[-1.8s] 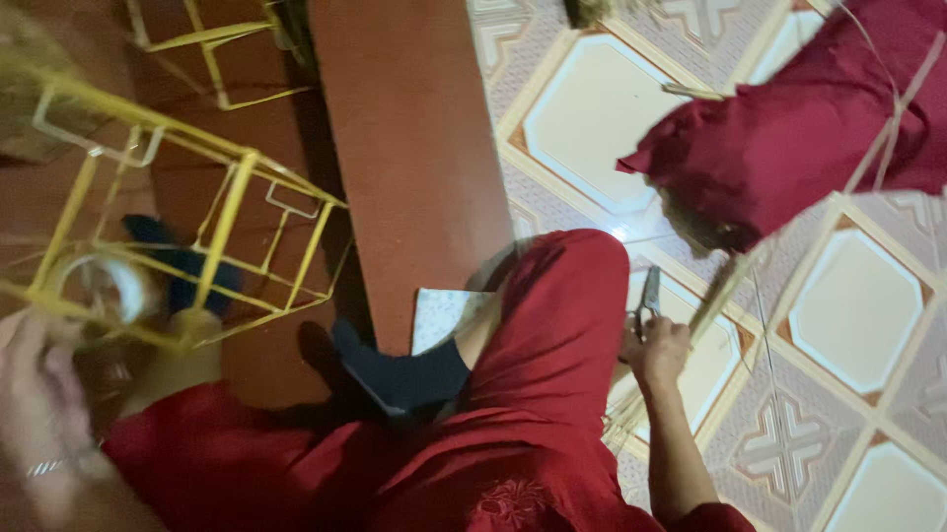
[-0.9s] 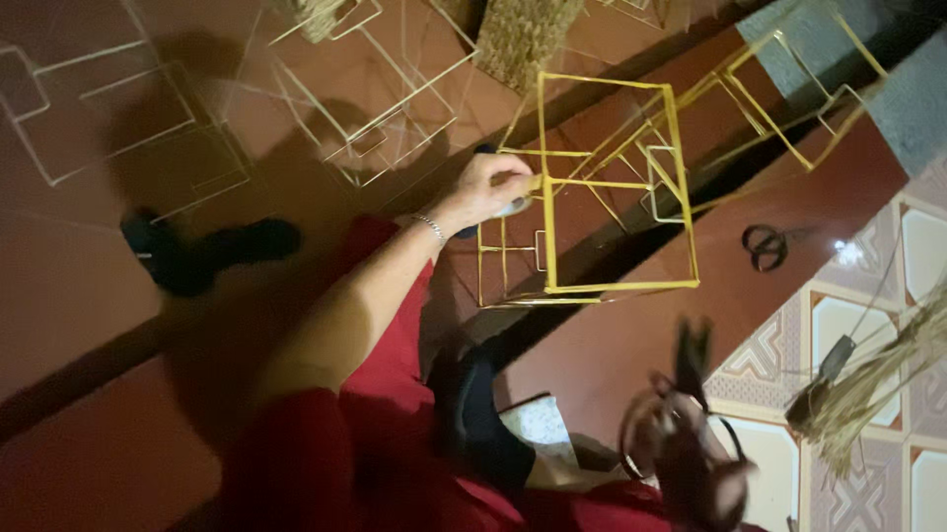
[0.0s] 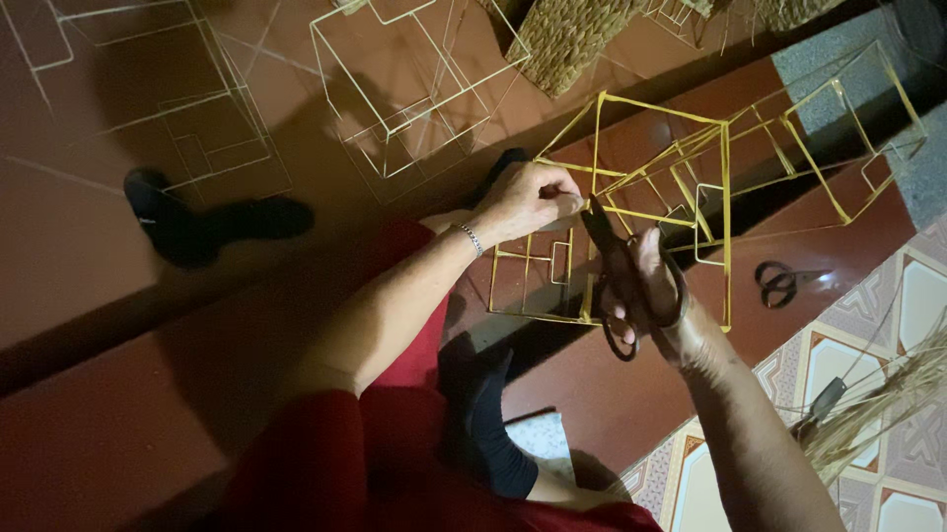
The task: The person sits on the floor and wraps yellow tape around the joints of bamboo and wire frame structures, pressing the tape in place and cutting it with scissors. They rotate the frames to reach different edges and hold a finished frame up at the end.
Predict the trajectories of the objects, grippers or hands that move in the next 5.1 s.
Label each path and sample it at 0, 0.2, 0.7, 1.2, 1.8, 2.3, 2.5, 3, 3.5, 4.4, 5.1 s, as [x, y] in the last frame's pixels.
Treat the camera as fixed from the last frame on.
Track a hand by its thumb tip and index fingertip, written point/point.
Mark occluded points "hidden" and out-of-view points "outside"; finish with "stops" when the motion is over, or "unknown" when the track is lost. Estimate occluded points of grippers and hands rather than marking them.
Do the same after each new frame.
large black scissors: [624, 273] [622, 275] [613, 272] [612, 269] [611, 273] [615, 286] [614, 286] [615, 278] [607, 274] [604, 272] [608, 303]
left hand: [577, 201]/[573, 201] [576, 203]/[571, 202] [576, 204]/[567, 204] [565, 207]/[567, 202] [570, 201]/[563, 198] [563, 204]/[558, 203] [564, 206]/[556, 203] [564, 209]/[555, 207] [567, 208]/[562, 205] [556, 205]/[554, 203] [547, 203]/[548, 202]
right hand: [661, 231]/[605, 286] [652, 234]/[598, 276] [611, 237]/[587, 268] [632, 215]/[602, 284] [635, 235]/[591, 293] [647, 250]/[608, 298] [646, 246]/[607, 292] [631, 240]/[605, 293] [597, 237]/[596, 284] [593, 225]/[588, 278] [666, 277]/[589, 332]

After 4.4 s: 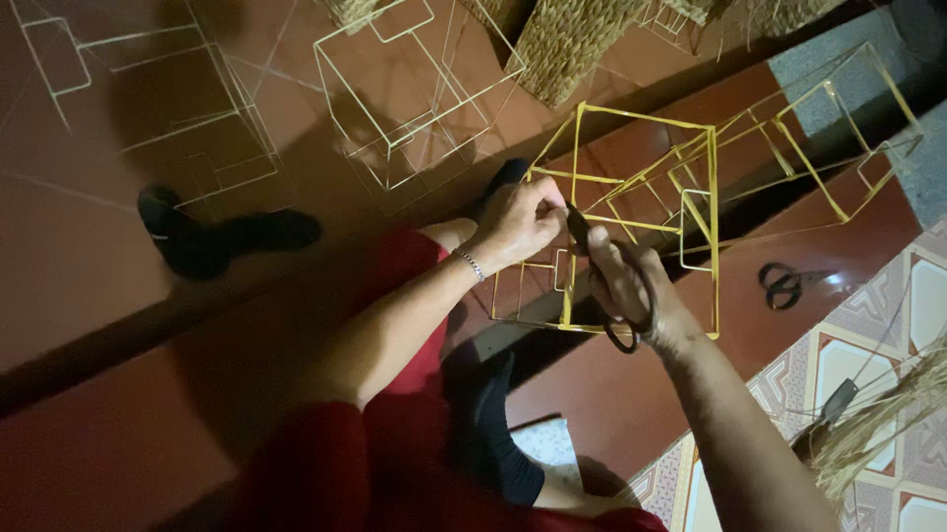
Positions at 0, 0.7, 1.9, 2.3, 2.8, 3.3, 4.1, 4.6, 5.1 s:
roll of yellow tape: hidden hidden hidden hidden [518, 249] [496, 260] [569, 399] [559, 420] [532, 409]
large black scissors: [607, 273] [612, 303] [537, 269] [518, 276] [540, 439] [600, 447] [607, 405] [641, 431] [641, 431]
left hand: [558, 211]/[556, 209] [549, 209]/[550, 208] [552, 201]/[547, 201] [523, 191]/[521, 193] [553, 224]/[554, 222] [525, 236]/[527, 234] [582, 386]/[591, 394] [570, 405]/[577, 415] [540, 398]/[577, 375]
right hand: [594, 228]/[592, 280] [668, 276]/[594, 333] [524, 274]/[539, 246] [531, 285]/[506, 283] [533, 443]/[539, 415] [595, 444]/[617, 430] [606, 412]/[620, 396] [588, 457]/[613, 432] [538, 418]/[556, 429]

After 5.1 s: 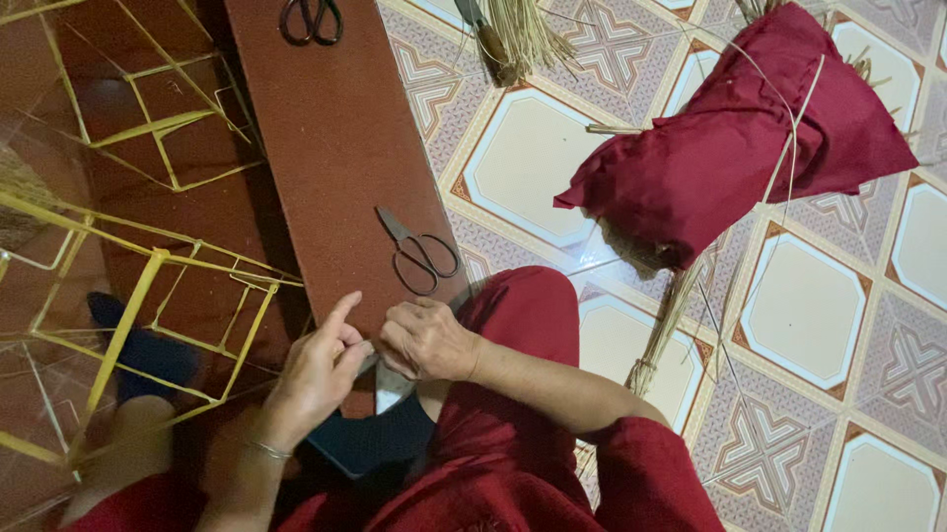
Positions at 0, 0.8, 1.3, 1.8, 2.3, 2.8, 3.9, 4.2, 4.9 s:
yellow-taped wire box frame: [118, 332] [118, 332] [118, 332] [145, 271] [159, 249] [141, 301] outside [129, 270] [374, 183]
roll of yellow tape: [370, 358] [384, 284] [659, 300] hidden hidden hidden hidden hidden hidden
large black scissors: [414, 251] [414, 251] [414, 251] [414, 251] [414, 251] [420, 242] [550, 204] [582, 220] [588, 238]
left hand: [362, 345]/[353, 296] [371, 325]/[369, 306] [24, 405]/outside [23, 345]/[16, 305] [107, 308]/[102, 307] [165, 380]/[165, 382] outside outside [176, 215]/[186, 205]
right hand: [383, 350]/[395, 337] [386, 312]/[392, 284] [692, 288]/[682, 288] unknown

